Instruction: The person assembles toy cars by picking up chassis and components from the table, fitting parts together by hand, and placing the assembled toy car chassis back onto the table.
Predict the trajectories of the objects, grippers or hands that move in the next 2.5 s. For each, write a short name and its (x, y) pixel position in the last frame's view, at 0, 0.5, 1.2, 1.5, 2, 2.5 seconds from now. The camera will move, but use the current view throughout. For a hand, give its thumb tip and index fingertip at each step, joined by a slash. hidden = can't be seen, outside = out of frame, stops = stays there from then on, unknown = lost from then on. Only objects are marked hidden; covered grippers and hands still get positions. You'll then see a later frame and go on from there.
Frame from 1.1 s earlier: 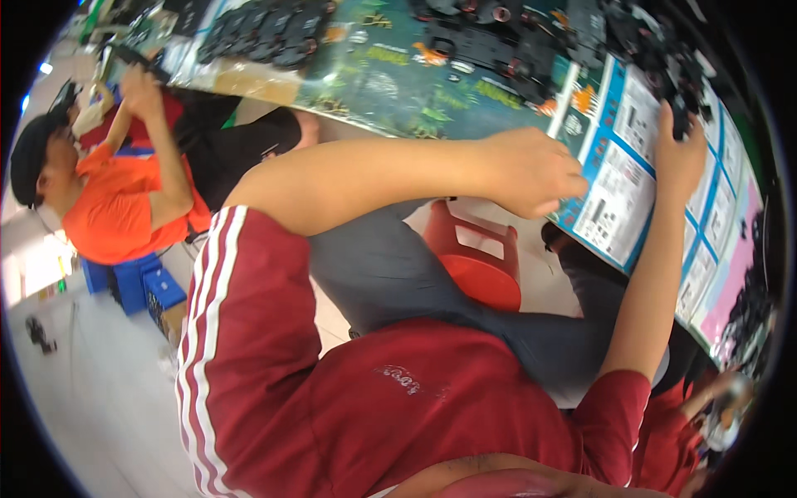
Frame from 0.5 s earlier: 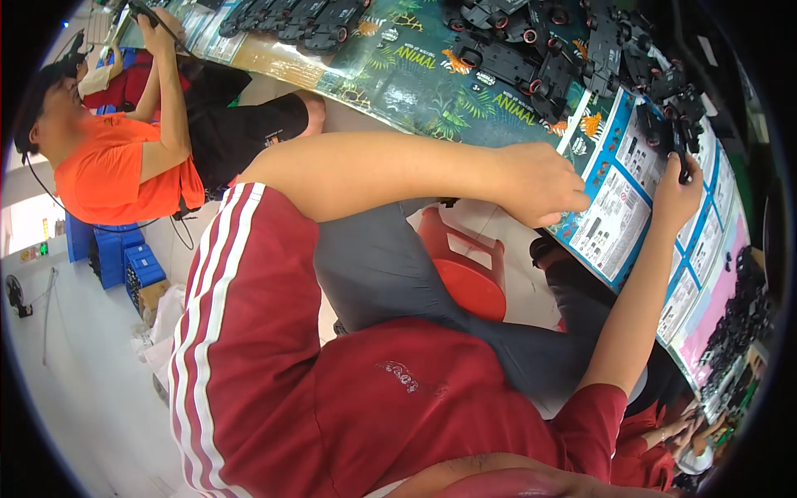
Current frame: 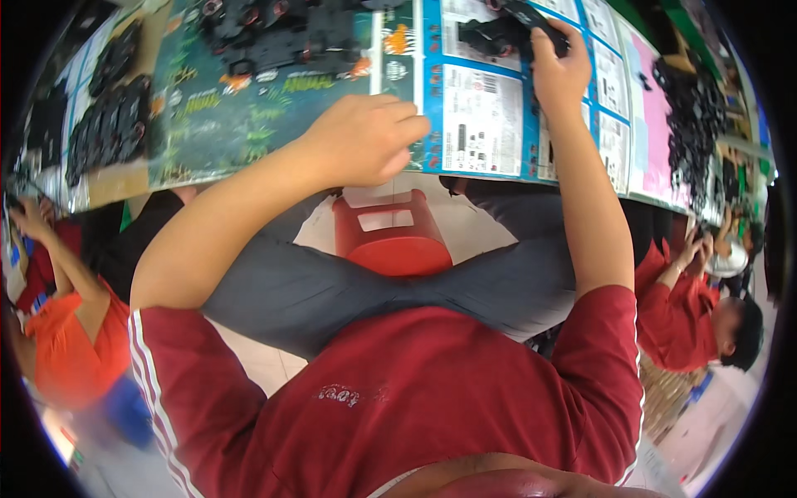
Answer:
black toy car chassis: (536, 25) (574, 64) (566, 96) (561, 84) (565, 85) (571, 85)
black toy car chassis: (489, 36) (514, 58) stops
right hand: (535, 32)/(549, 24) (578, 84)/(596, 59) (588, 124)/(581, 82) (594, 99)/(602, 69) (538, 93)/(558, 78) (561, 104)/(582, 75)

